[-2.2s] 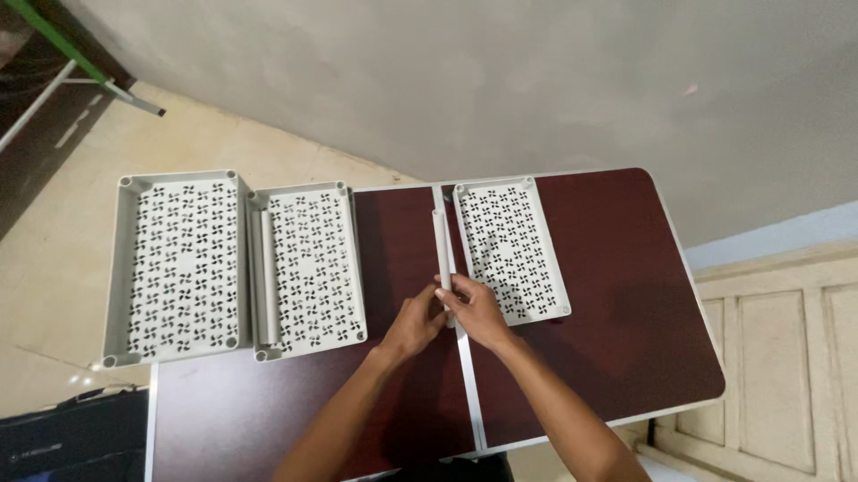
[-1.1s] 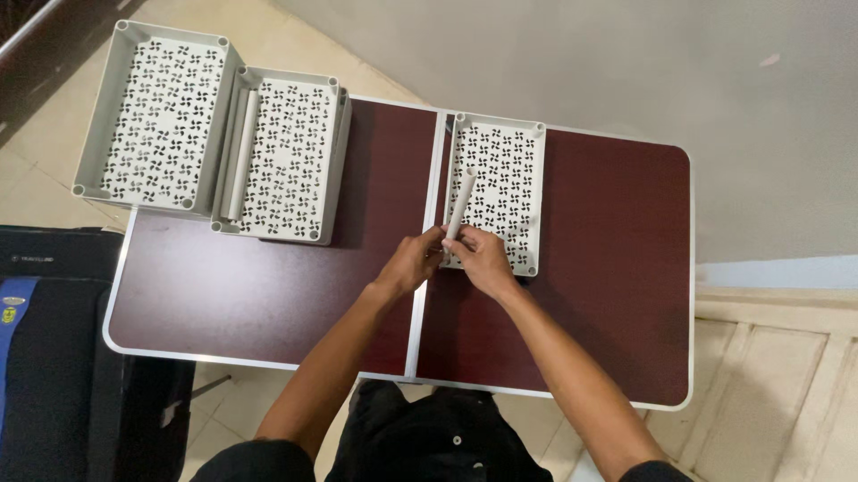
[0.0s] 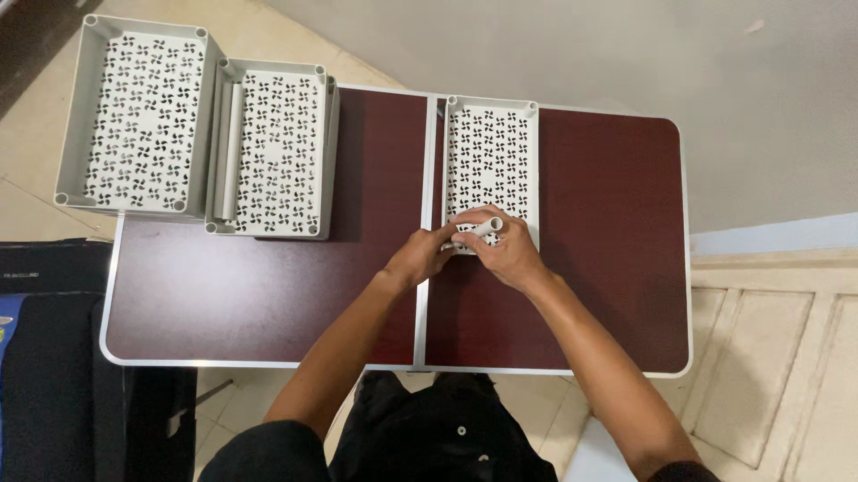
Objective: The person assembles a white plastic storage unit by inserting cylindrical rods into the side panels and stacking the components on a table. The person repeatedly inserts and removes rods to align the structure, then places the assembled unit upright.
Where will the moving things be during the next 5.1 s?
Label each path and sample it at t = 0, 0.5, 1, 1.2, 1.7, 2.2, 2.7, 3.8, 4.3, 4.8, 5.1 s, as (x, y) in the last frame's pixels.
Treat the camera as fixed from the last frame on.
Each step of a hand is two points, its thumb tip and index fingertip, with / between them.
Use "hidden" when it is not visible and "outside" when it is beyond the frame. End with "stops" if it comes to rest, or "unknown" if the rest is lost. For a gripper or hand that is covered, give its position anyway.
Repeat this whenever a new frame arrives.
white perforated tray with caster wheels: (492, 174) (492, 174) (518, 153) (528, 148) (528, 160) (517, 158) (519, 155) (522, 151) (523, 151) (521, 148) (510, 143)
white plastic rod: (479, 230) (468, 221) (449, 187) (447, 168) (435, 173) (418, 181) (425, 181) (432, 209) (436, 207) (434, 193) (425, 188)
left hand: (453, 251)/(462, 227) (470, 241)/(466, 235) (480, 207)/(481, 206) (480, 180)/(484, 181) (454, 161)/(462, 166) (448, 176)/(353, 156) (379, 190)/(343, 173) (396, 219)/(346, 226) (404, 212)/(341, 219) (407, 202)/(351, 207) (391, 193)/(358, 192)
right hand: (455, 237)/(454, 221) (533, 253)/(526, 263) (553, 199)/(560, 189) (574, 161)/(571, 157) (553, 120)/(560, 132) (513, 228)/(549, 117) (508, 221)/(546, 116) (518, 230)/(544, 132) (514, 228)/(546, 131) (512, 225)/(545, 120) (504, 213)/(537, 120)

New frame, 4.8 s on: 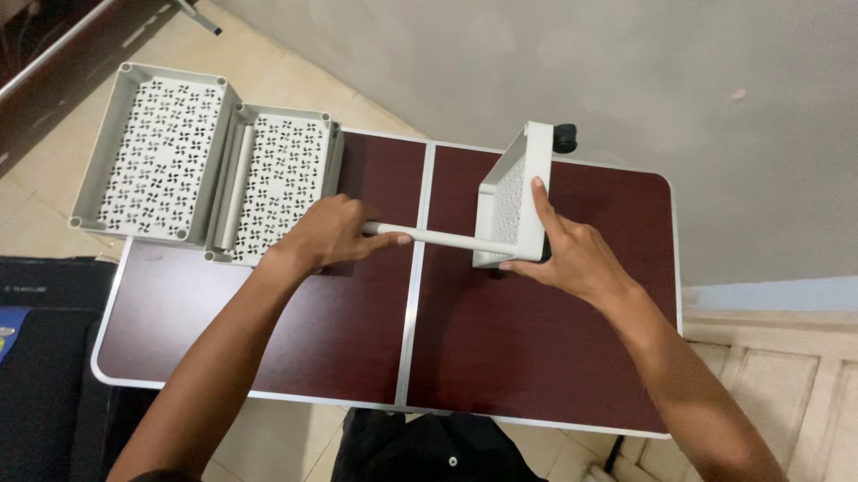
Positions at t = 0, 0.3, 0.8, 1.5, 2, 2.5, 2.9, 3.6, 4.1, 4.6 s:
white plastic rod: hidden hidden hidden (324, 160) (424, 128) (442, 126) (427, 125) stops
left hand: (406, 246)/(353, 248) (391, 238)/(360, 234) (305, 206)/(302, 206) (321, 187)/(317, 187) (404, 142)/(388, 141) (428, 135)/(417, 127) (428, 133)/(418, 125) (428, 134)/(420, 123) (436, 139)/(412, 121) (439, 140)/(414, 132)
right hand: (506, 270)/(536, 175) (498, 259)/(529, 174) (517, 259)/(544, 177) (507, 281)/(544, 184) (501, 206)/(543, 144) (506, 213)/(549, 125) (506, 208)/(552, 118) (496, 201)/(549, 119) (512, 197)/(541, 114) (510, 199)/(539, 116)

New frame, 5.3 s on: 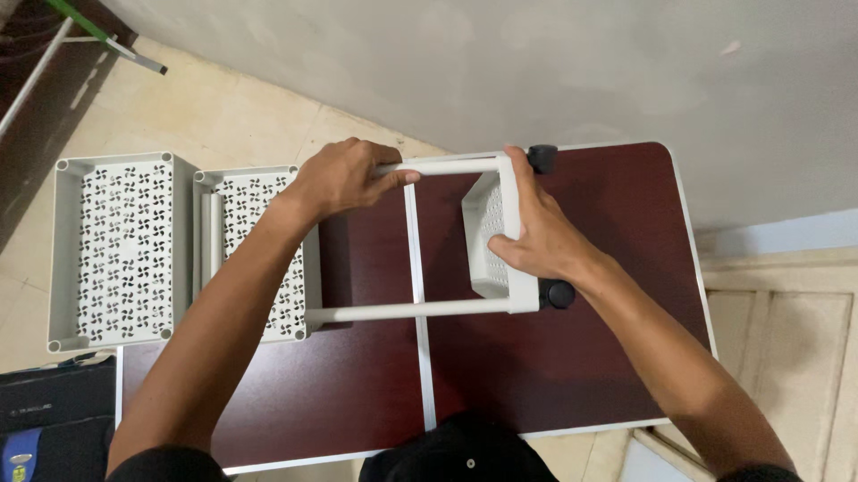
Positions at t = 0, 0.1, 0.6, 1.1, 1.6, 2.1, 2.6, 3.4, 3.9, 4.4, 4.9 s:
white perforated tray with caster wheels: (499, 229) (498, 227) (494, 229) (492, 229) (491, 229) (481, 248) (501, 265) (487, 238) (485, 243) (478, 235) (478, 225)
white plastic rod: (408, 311) (408, 311) (408, 311) (408, 311) (408, 311) (389, 322) (416, 327) (402, 332) (398, 338) (398, 316) (408, 310)
white plastic rod: (399, 169) (397, 166) (395, 173) (397, 170) (397, 164) (396, 169) (423, 175) (410, 195) (411, 268) (404, 295) (407, 296)
white plastic rod: (216, 245) (216, 245) (216, 245) (216, 245) (216, 245) (205, 233) (220, 247) (264, 161) (329, 215) (339, 245) (335, 274)
left hand: (415, 178)/(389, 177) (420, 176)/(391, 170) (380, 189)/(347, 180) (389, 177)/(350, 180) (394, 175)/(358, 166) (214, 257)/(223, 238) (230, 297)/(227, 282) (279, 193)/(293, 223) (346, 266)/(339, 282) (357, 293)/(344, 303) (351, 297)/(349, 320)
right hand: (497, 239)/(514, 145) (500, 237)/(519, 144) (492, 237)/(508, 148) (490, 237)/(503, 148) (485, 233)/(502, 144) (490, 235)/(501, 152) (501, 201)/(533, 154) (499, 226)/(529, 181) (490, 297)/(535, 241) (498, 312)/(533, 269) (482, 240)/(515, 228)

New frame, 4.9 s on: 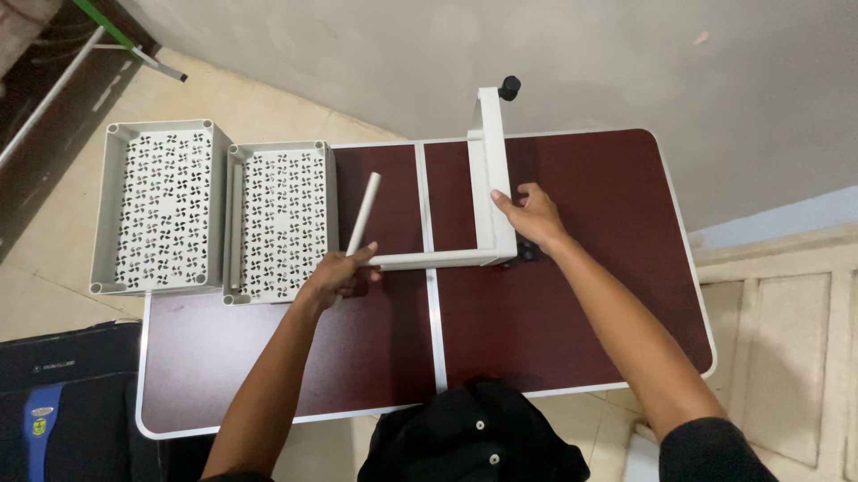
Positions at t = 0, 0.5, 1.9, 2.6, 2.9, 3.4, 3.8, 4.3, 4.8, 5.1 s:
white perforated tray with caster wheels: (492, 178) (487, 180) (510, 187) (502, 198) (502, 198) (492, 197) (498, 198) (498, 194) stops
white plastic rod: (426, 264) (422, 272) (418, 207) stops
white plastic rod: (424, 257) (424, 267) (428, 277) (420, 279) stops
white plastic rod: (359, 228) (354, 236) (504, 159) (461, 155) (397, 156) (407, 125) (412, 128) (414, 122) (416, 120) (416, 114)
left hand: (375, 248)/(372, 272) (377, 258)/(374, 277) (512, 215)/(504, 196) (458, 195)/(455, 200) (375, 159)/(344, 191) (403, 132)/(368, 141) (398, 135)/(363, 146) (401, 139)/(366, 147) (410, 140)/(372, 146) (410, 140)/(365, 155)
right hand: (495, 195)/(524, 189) (486, 195)/(499, 183) (486, 257)/(506, 224) (559, 214)/(581, 173) (524, 148)/(548, 98) (478, 169)/(504, 105) (487, 171)/(512, 98) (489, 174)/(499, 111) stops

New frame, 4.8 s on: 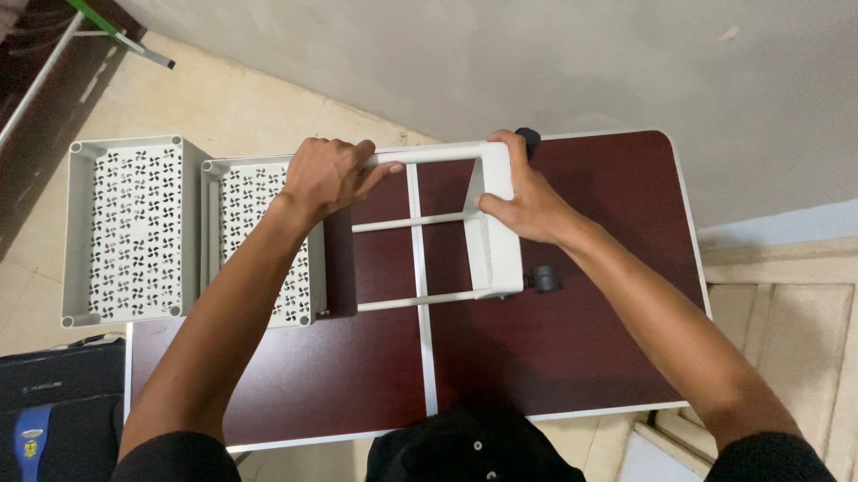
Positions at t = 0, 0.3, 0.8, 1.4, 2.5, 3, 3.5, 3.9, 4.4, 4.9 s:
white plastic rod: (398, 154) (397, 152) (393, 143) (382, 149) stops
white plastic rod: (213, 234) (213, 234) (213, 234) (213, 234) (213, 234) (216, 217) (242, 220) (260, 217) (326, 215) (400, 259)
left hand: (396, 165)/(356, 169) (396, 165)/(348, 180) (395, 161)/(358, 152) (348, 169)/(309, 172) (296, 131)/(292, 131) (242, 256)/(224, 241) (244, 263)/(223, 249) (247, 254)/(235, 243) (303, 246)/(288, 249) (369, 278)/(348, 265)
right hand: (483, 200)/(491, 135) (483, 201)/(492, 135) (480, 191)/(489, 123) (481, 196)/(488, 132) (471, 189)/(498, 125) (470, 183)/(498, 119) (475, 194)/(511, 132) (470, 294)/(493, 177) (477, 293)/(495, 169) (479, 291)/(502, 170)

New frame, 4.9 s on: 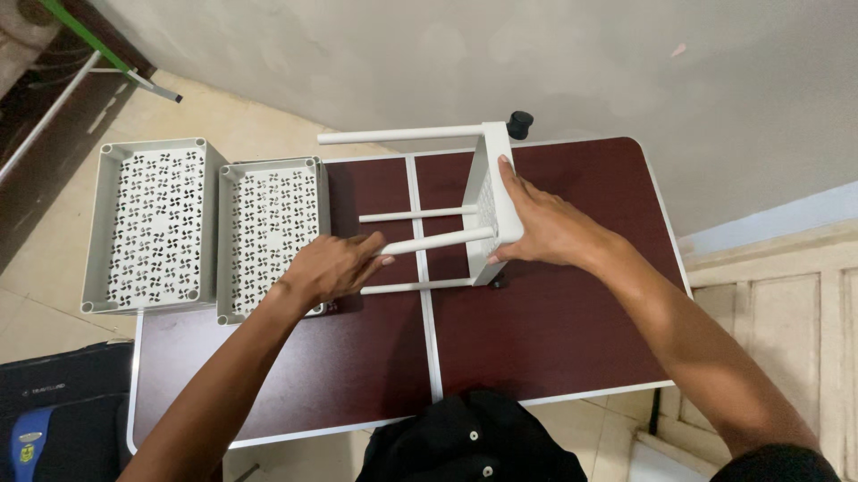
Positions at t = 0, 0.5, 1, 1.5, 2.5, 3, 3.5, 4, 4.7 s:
white perforated tray with caster wheels: (492, 205) (495, 202) (495, 201) (495, 202) (490, 200) (493, 202) (497, 201) (505, 194) (522, 207)
white plastic rod: (414, 214) (414, 214) (414, 214) (414, 214) (414, 214) (414, 214) (414, 214) (414, 214) (395, 170)
white plastic rod: (416, 285) (416, 285) (416, 285) (416, 285) (416, 285) (416, 285) (416, 285) (416, 285) (403, 261)
white plastic rod: (401, 134) (401, 134) (401, 134) (401, 134) (401, 134) (401, 134) (401, 134) (401, 134) (565, 88)
white plastic rod: (416, 244) (419, 245) (416, 242) (417, 237) (416, 241) (415, 240) (419, 242) (430, 227) (582, 197)
left hand: (388, 260)/(368, 251) (393, 260)/(373, 249) (391, 257)/(365, 244) (396, 248)/(357, 245) (408, 245)/(365, 267) (387, 256)/(354, 233) (384, 248)/(347, 251) (396, 230)/(364, 238) (383, 233)/(382, 232)
right hand: (492, 265)/(508, 156) (490, 263)/(507, 156) (485, 258)/(506, 161) (495, 264)/(507, 171) (490, 260)/(508, 173) (488, 261)/(507, 175) (496, 257)/(516, 170) (507, 250)/(527, 166) (572, 243)/(608, 184)

